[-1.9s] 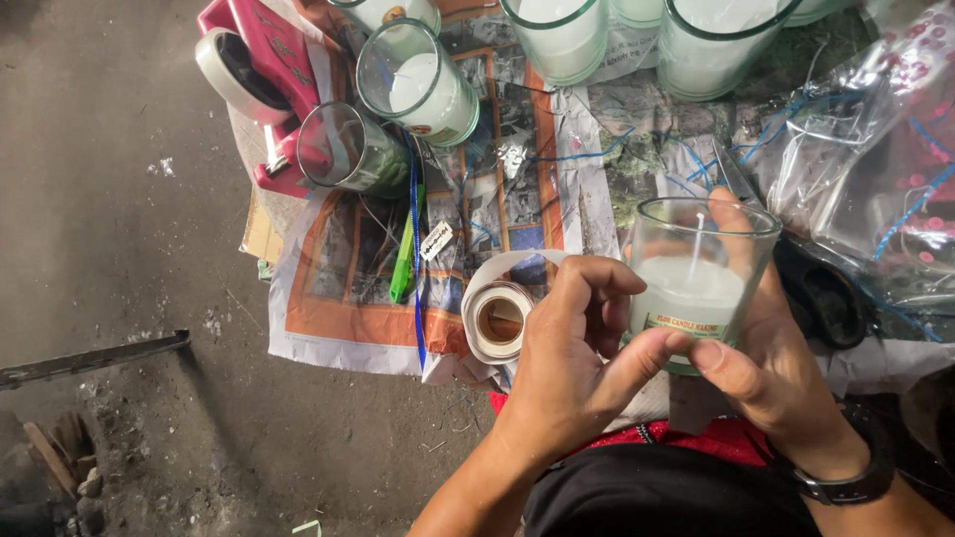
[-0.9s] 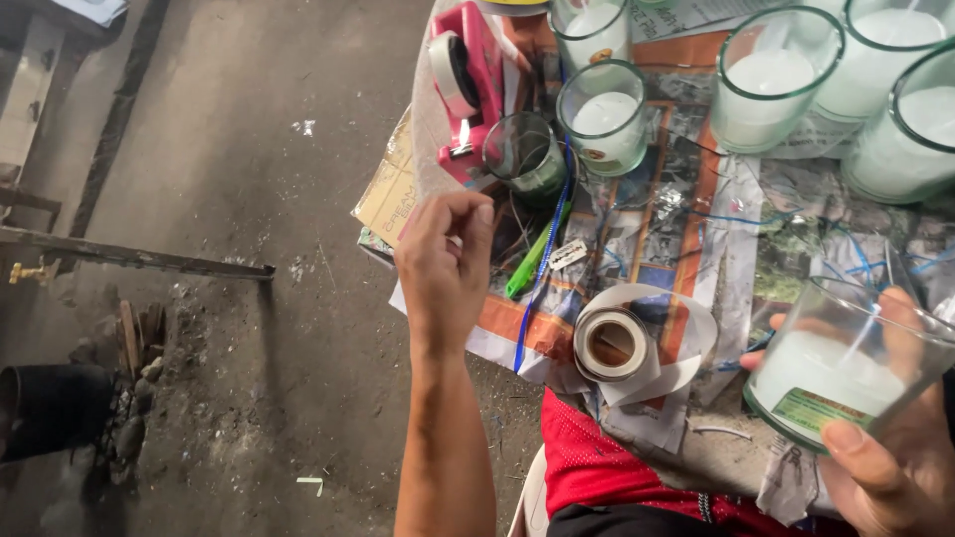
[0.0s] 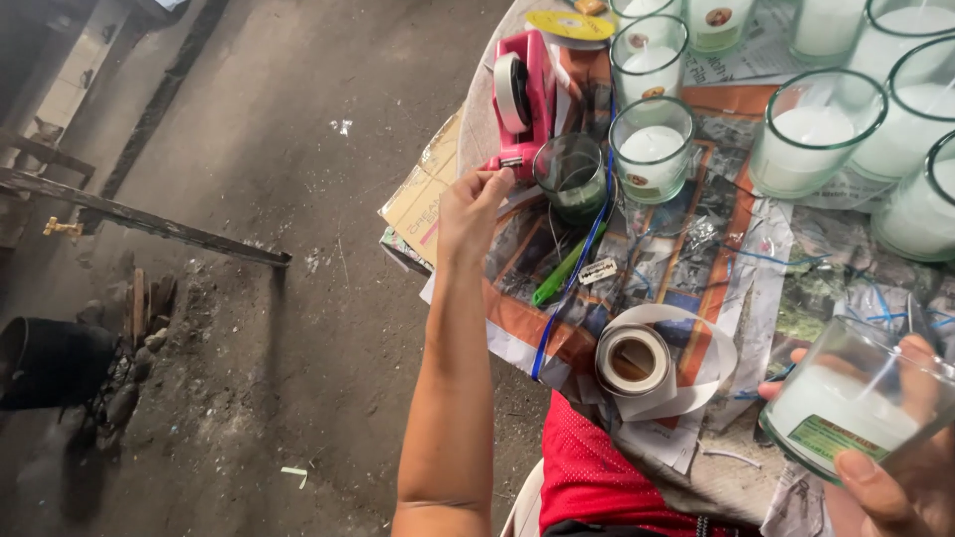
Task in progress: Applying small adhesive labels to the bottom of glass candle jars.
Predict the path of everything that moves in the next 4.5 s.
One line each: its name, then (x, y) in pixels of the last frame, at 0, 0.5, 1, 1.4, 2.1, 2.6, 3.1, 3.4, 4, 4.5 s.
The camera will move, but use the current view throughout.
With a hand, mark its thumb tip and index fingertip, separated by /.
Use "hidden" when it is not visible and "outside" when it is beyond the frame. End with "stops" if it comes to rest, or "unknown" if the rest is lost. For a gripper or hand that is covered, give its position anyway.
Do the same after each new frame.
glass jar with white candle: (854, 400) (864, 402) (861, 402) (876, 397) (934, 422) (943, 403) (914, 391) (879, 400) (868, 404) (860, 406)
left hand: (509, 172)/(514, 190) (507, 196)/(508, 202) (789, 439)/(874, 352) (806, 439)/(891, 348) (803, 371)/(801, 300) outside/(888, 416) outside/(931, 487) (572, 222)/(558, 172) (504, 142)/(497, 176) (499, 188)/(503, 198)
right hand: (852, 466)/(908, 342) (852, 463)/(916, 340) (850, 450)/(909, 344) (853, 450)/(913, 346) outside/(943, 339) (947, 465)/outside (913, 458)/(929, 343) (887, 463)/(909, 359) (866, 465)/(907, 350) (870, 463)/(896, 346)

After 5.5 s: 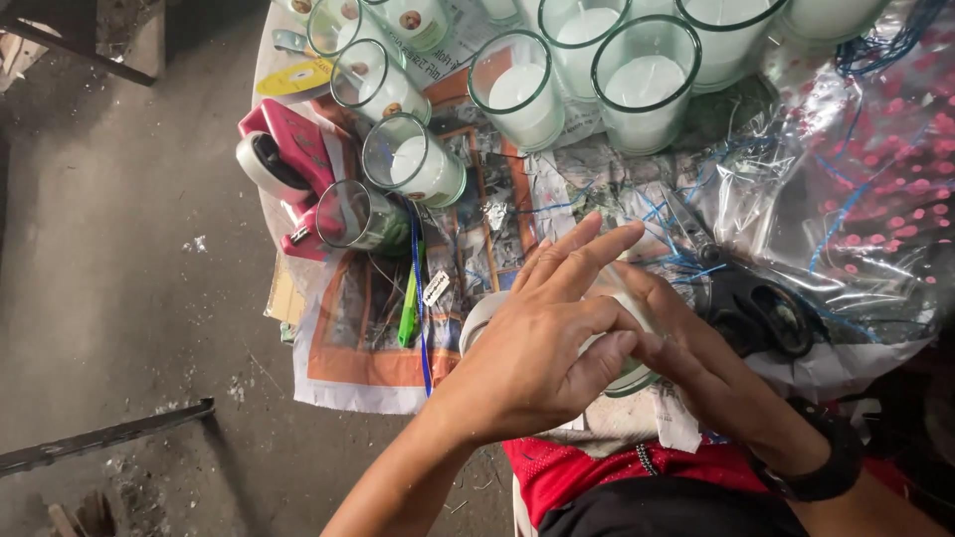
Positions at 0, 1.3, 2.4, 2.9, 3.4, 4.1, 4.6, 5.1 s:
glass jar with white candle: (624, 331) (630, 345) (632, 351) (608, 340) (569, 305) (530, 319) stops
roll of stickers: (477, 328) (477, 328) (477, 328) (477, 328) (477, 328) (487, 361) (489, 412) (487, 388)
left hand: (633, 342)/(646, 346) (629, 368)/(647, 298) (652, 362)/(643, 308) (626, 371)/(614, 262) (602, 343)/(619, 294) (484, 396)/(474, 387) (465, 427)/(449, 434) (481, 426)/(464, 409)
right hand: (636, 335)/(622, 262) (622, 378)/(605, 272) (608, 382)/(591, 296) (667, 346)/(632, 277) (671, 356)/(674, 278) (621, 414)/(623, 386) (535, 448)/(533, 423) (529, 425)/(527, 399)

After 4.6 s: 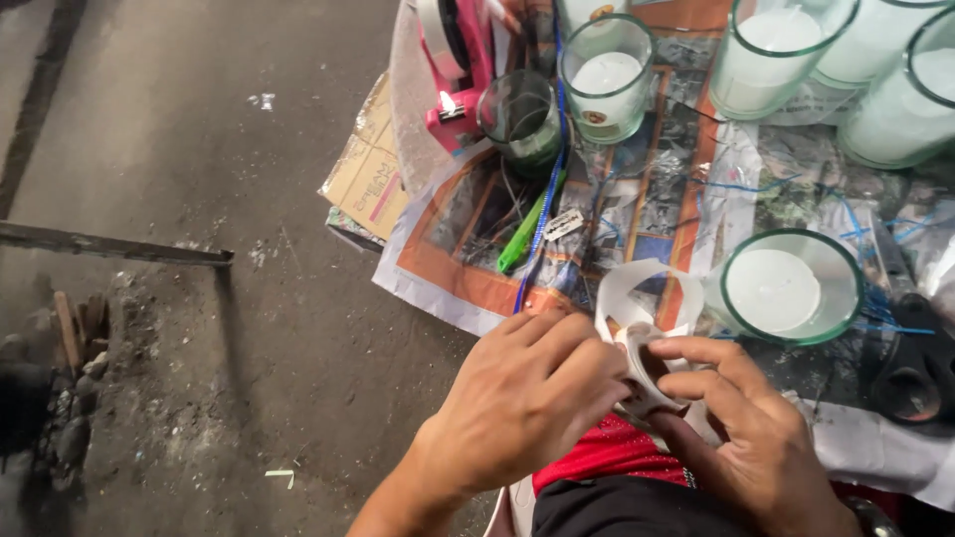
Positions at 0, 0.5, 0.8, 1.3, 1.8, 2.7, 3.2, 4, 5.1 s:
glass jar with white candle: (785, 288) (785, 288) (785, 288) (785, 288) (785, 288) (835, 323) (791, 322) (805, 320) (785, 307)
roll of stickers: (642, 365) (650, 343) (650, 329) (619, 314) stops
small round sticker: hidden hidden hidden (650, 428) (727, 404) (776, 350) (800, 339) (809, 333) hidden
left hand: (626, 370)/(606, 370) (644, 376)/(625, 352) (593, 344)/(596, 342) (633, 418)/(639, 350) (697, 406)/(698, 380) (775, 341)/(756, 351) (797, 328)/(769, 338) (810, 330)/(767, 322) (823, 375)/(822, 224)
right hand: (656, 418)/(657, 393) (658, 394)/(656, 367) (645, 377)/(648, 348) (688, 412)/(659, 405) (760, 428)/(726, 411) (854, 361)/(824, 267) (852, 331)/(816, 255) (834, 331)/(819, 258) (766, 412)/(841, 289)

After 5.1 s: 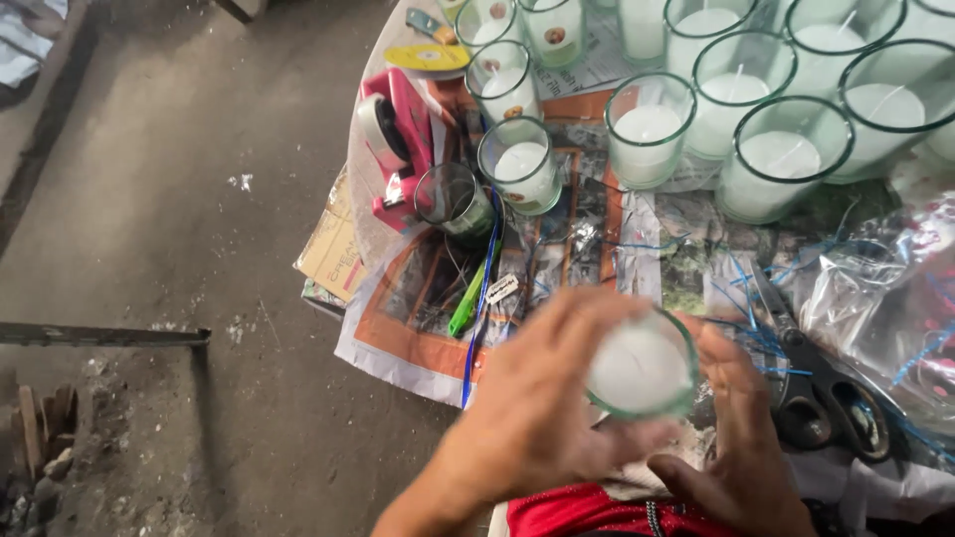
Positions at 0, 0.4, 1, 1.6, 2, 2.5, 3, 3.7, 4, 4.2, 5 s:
glass jar with white candle: (642, 365) (559, 12) (563, 68) (561, 79) stops
glass jar with white candle: hidden hidden outside outside (643, 63) (705, 326) (694, 326) stops
left hand: (663, 423)/(644, 300) (594, 31)/outside (595, 63)/outside outside (638, 76)/(590, 51) (670, 356)/(670, 340) (432, 280)/(431, 275) (466, 241)/(447, 247) (454, 232)/(440, 236) (446, 219)/(434, 221) (434, 205)/(434, 204)
right hand: (655, 457)/(697, 342) (670, 438)/(704, 331) (643, 440)/(672, 340) (646, 430)/(674, 336) (717, 455)/(773, 355) (700, 419)/(791, 343) (700, 417)/(778, 344) (700, 430)/(763, 355) (707, 426)/(767, 348) (707, 422)/(769, 343) (720, 407)/(784, 333)

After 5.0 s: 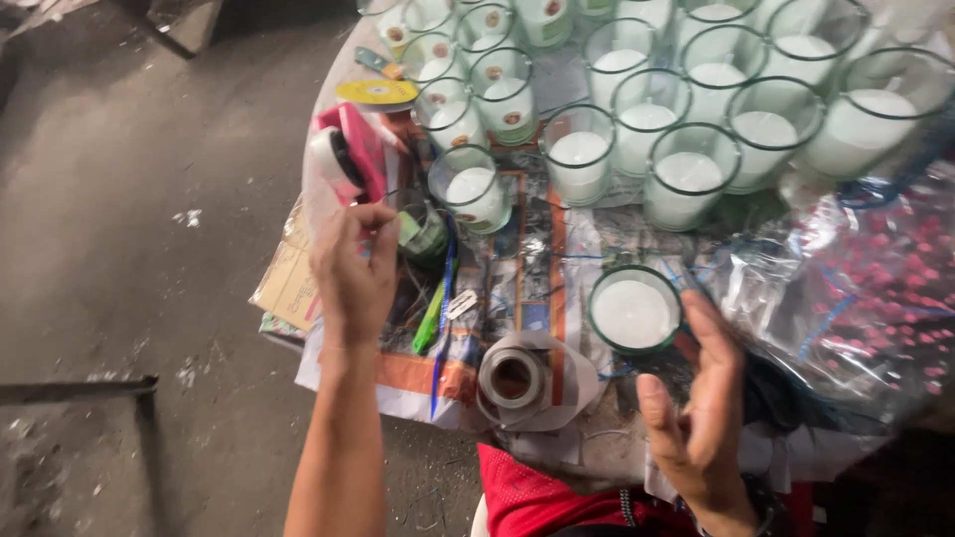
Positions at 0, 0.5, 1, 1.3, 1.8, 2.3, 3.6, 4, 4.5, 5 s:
glass jar with white candle: (636, 310) (636, 310) (636, 310) (636, 310) (636, 310) (648, 360) (637, 368) (631, 372) stops
green rectangular label: (407, 227) (435, 280) (653, 430) (623, 451) (547, 420) (565, 400) (624, 409) stops
left hand: (392, 220)/(391, 219) (424, 279)/(428, 274) (581, 421)/(581, 401) (597, 446)/(587, 439) (519, 424)/(518, 420) (539, 400)/(540, 403) (573, 371)/(555, 331) (330, 206)/(326, 205) (337, 208)/(335, 231) (343, 251)/(352, 261)
right hand: (652, 380)/(698, 311) (655, 430)/(683, 374) (651, 441)/(632, 445) (628, 466)/(631, 426) (637, 406)/(701, 337) (668, 364)/(636, 317) (638, 410)/(655, 313) (638, 416)/(651, 308) (636, 416)/(648, 307) (634, 419)/(641, 311)

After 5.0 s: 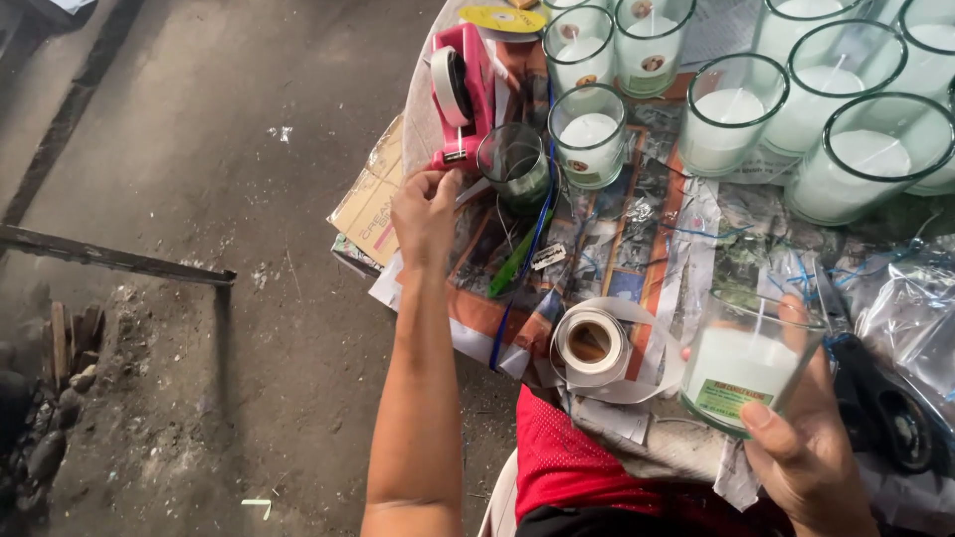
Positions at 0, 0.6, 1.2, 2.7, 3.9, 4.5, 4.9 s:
glass jar with white candle: (748, 362) (756, 366) (767, 362) (792, 361) (793, 373) (748, 367) (761, 382)
green rectangular label: (731, 401) (732, 407) (743, 403) (777, 394) (783, 406) (751, 405) (760, 420)
left hand: (456, 174)/(461, 186) (686, 414)/(727, 347) (725, 401)/(769, 307) (457, 132)/(438, 137) (453, 191)/(457, 203) (753, 374)/(772, 392) (790, 387)/(773, 397)
right hand: (751, 412)/(783, 299) (754, 406)/(797, 306) (756, 403)/(796, 307) (808, 415)/(817, 304) (810, 423)/(801, 315) (787, 392)/(762, 328) (789, 381)/(754, 323)

